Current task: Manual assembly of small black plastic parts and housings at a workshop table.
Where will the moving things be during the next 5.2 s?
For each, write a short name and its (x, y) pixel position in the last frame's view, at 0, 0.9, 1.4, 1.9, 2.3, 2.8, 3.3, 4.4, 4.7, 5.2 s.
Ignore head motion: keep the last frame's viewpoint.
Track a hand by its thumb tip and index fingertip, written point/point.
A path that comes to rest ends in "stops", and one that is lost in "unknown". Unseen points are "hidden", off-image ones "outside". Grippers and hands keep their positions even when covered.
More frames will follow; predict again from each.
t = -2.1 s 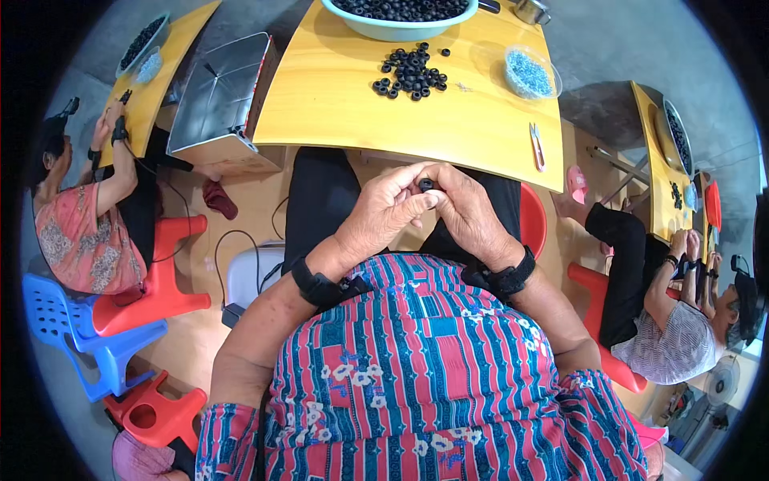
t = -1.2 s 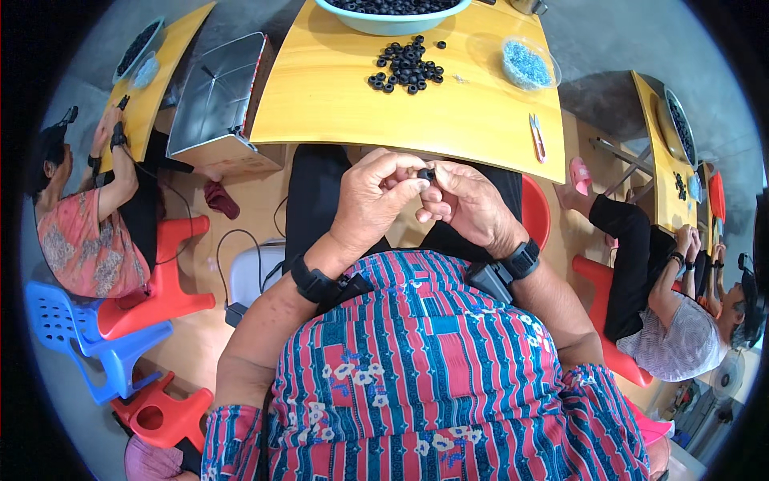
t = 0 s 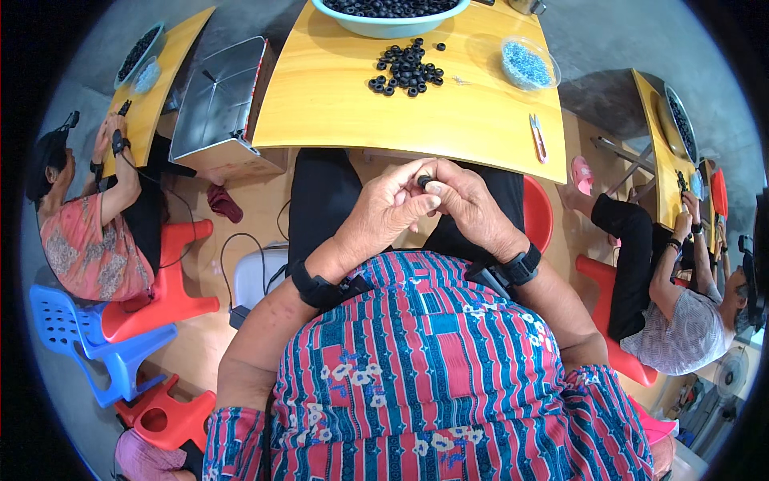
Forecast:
left hand: (433, 191)/(434, 163) (436, 192)/(441, 168) (426, 183)/(430, 161) (420, 186)/(421, 176) (423, 189)/(421, 182) (418, 191)/(420, 185) (420, 191)/(418, 184) (419, 202)/(423, 175) (433, 204)/(436, 175) (437, 204)/(434, 169)
right hand: (429, 185)/(417, 180) (427, 189)/(421, 183) (437, 168)/(425, 178) (434, 167)/(424, 181) (432, 171)/(423, 173) (426, 181)/(425, 179) (433, 173)/(423, 173) (428, 188)/(418, 196) (425, 196)/(416, 186) (428, 195)/(422, 182)

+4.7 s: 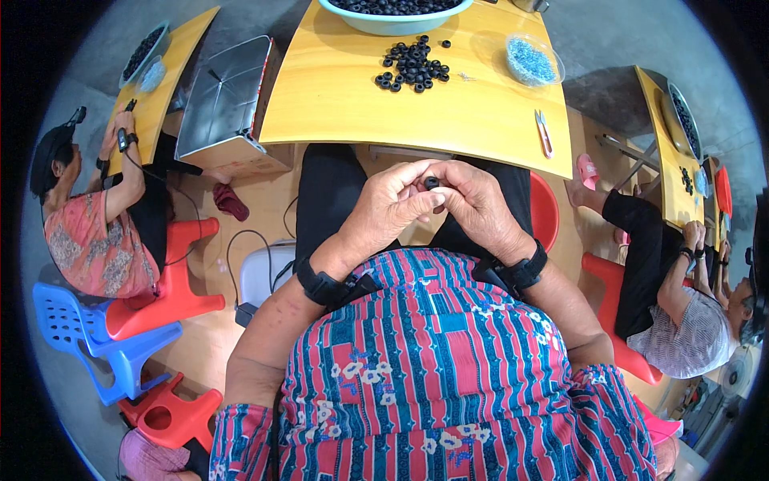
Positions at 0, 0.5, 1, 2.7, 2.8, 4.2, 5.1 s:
black plastic ring housing: hidden hidden hidden (464, 85) (466, 86) (442, 160) (450, 148)
left hand: (441, 197)/(443, 169) (445, 197)/(441, 163) (442, 201)/(441, 166) (425, 163)/(431, 157) (425, 162)/(432, 157) (438, 169)/(440, 160) (449, 155)/(449, 149)
right hand: (432, 189)/(424, 179) (436, 188)/(430, 175) (433, 195)/(430, 180) (472, 96)/(474, 80) (471, 96)/(474, 81) (454, 171)/(449, 150) (507, 97)/(502, 98)

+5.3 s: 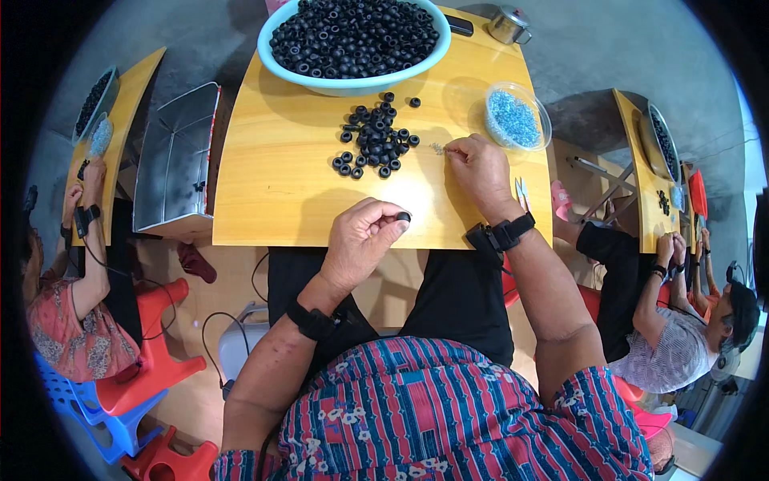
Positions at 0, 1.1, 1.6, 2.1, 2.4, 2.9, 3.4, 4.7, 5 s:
black plastic ring housing: (404, 216) (391, 199) (394, 198) (387, 194) (390, 192) (399, 197) (399, 198) (398, 211) (399, 213)
tiny metal spring: (443, 149) (403, 191) (398, 197) (393, 204) (396, 199) (402, 195) hidden hidden hidden
left hand: (404, 226)/(403, 218) (387, 204)/(392, 201) (391, 202)/(395, 203) (383, 197)/(392, 198) (382, 195)/(393, 196) (394, 199)/(403, 199) (393, 197)/(406, 199) (401, 219)/(401, 210) (402, 221)/(403, 212)
right hand: (459, 153)/(453, 154) (416, 194)/(414, 185) (411, 205)/(411, 195) (401, 208)/(398, 197) (404, 196)/(399, 190) (409, 192)/(406, 187) (409, 208)/(406, 195) (430, 167)/(429, 160) (434, 152)/(431, 141)

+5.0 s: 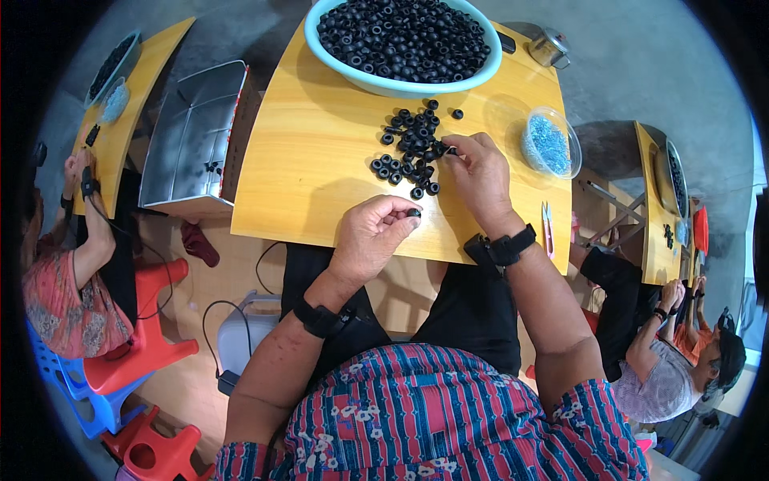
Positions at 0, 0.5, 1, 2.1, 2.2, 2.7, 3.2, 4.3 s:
black plastic ring housing: (413, 214) (413, 217) (412, 220) (413, 272) (416, 276) (418, 282) (424, 286) (427, 289)
small black plastic insert: hidden hidden (435, 147) (430, 263) (431, 265) (447, 276) (443, 283) (438, 283)
right hand: (453, 157)/(451, 147) (448, 149)/(445, 139) (442, 154)/(442, 150) (435, 271)/(427, 256) (432, 276)/(426, 262) (444, 284)/(445, 273) stops

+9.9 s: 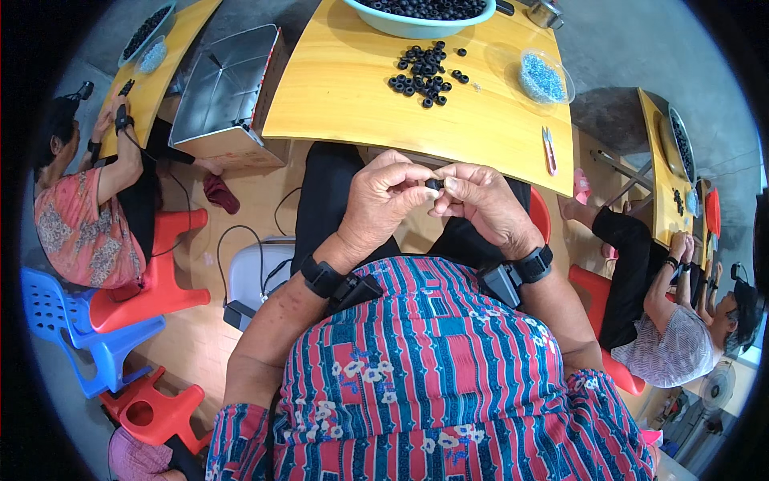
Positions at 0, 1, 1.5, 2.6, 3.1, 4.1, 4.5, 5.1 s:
right hand: (448, 179)/(433, 178) (442, 184)/(426, 196) (443, 192)/(435, 193) (452, 188)/(430, 192) (450, 186)/(443, 181) (448, 182)/(439, 172) stops

